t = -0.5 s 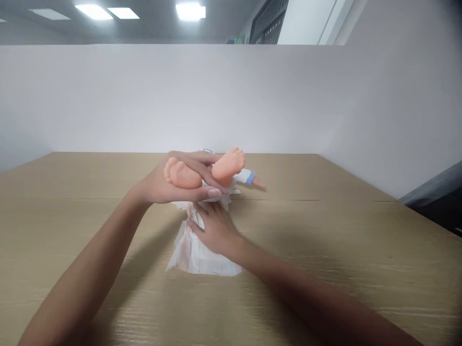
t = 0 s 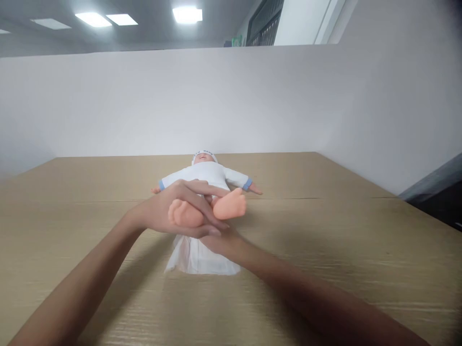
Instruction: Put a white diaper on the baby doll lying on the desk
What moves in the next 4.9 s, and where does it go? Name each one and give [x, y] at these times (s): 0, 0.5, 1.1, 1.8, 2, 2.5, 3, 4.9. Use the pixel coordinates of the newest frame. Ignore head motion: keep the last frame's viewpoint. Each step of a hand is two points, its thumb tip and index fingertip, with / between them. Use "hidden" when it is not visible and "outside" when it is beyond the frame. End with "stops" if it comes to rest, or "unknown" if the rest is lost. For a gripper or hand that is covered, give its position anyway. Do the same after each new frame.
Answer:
baby doll in white outfit: [206, 185] [206, 195] stops
white diaper: [203, 237] [205, 244] [205, 244] [205, 244] [205, 244] [205, 244] [205, 244] [205, 192]
left hand: [214, 231]/[221, 234] [218, 266]/[209, 274] [202, 284]/[206, 281] [180, 281]/[186, 271] [186, 284]/[191, 260] [198, 285]/[190, 263] [196, 269]/[198, 266] [199, 184]/[193, 192]

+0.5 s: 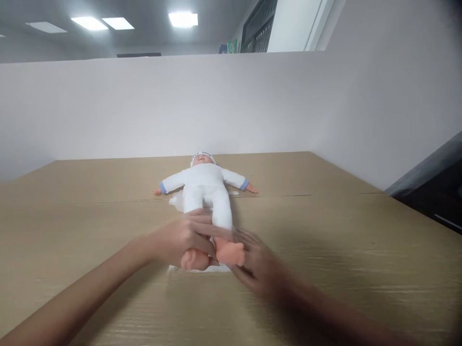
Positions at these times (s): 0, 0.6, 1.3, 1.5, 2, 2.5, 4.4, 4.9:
white diaper: [204, 221] [204, 221] [204, 221] [204, 221] [204, 221] [204, 221] [204, 188] [203, 187]
left hand: [217, 256]/[208, 264] [202, 275]/[206, 273] [181, 273]/[186, 264] [187, 276]/[191, 254] [199, 277]/[190, 258] [197, 263]/[198, 260] [198, 183]/[192, 191] [194, 177]/[191, 186]
right hand: [230, 263]/[215, 250] [213, 253]/[227, 257] [238, 259]/[225, 228] [244, 256]/[226, 235] [252, 250]/[235, 235] [250, 251]/[235, 232] [205, 196]/[212, 181] [220, 174]/[218, 182]

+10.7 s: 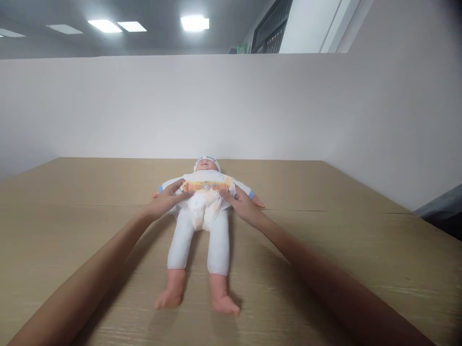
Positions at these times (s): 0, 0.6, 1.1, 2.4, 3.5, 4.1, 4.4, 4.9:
white diaper: [204, 204] [204, 204] [203, 205] [201, 204] [188, 202] stops
right hand: [219, 188]/[216, 183] [217, 186]/[212, 182] [217, 187]/[212, 180] [217, 187]/[213, 186] [230, 208]/[231, 207] [230, 209]/[231, 207] [229, 212]/[234, 213] unknown

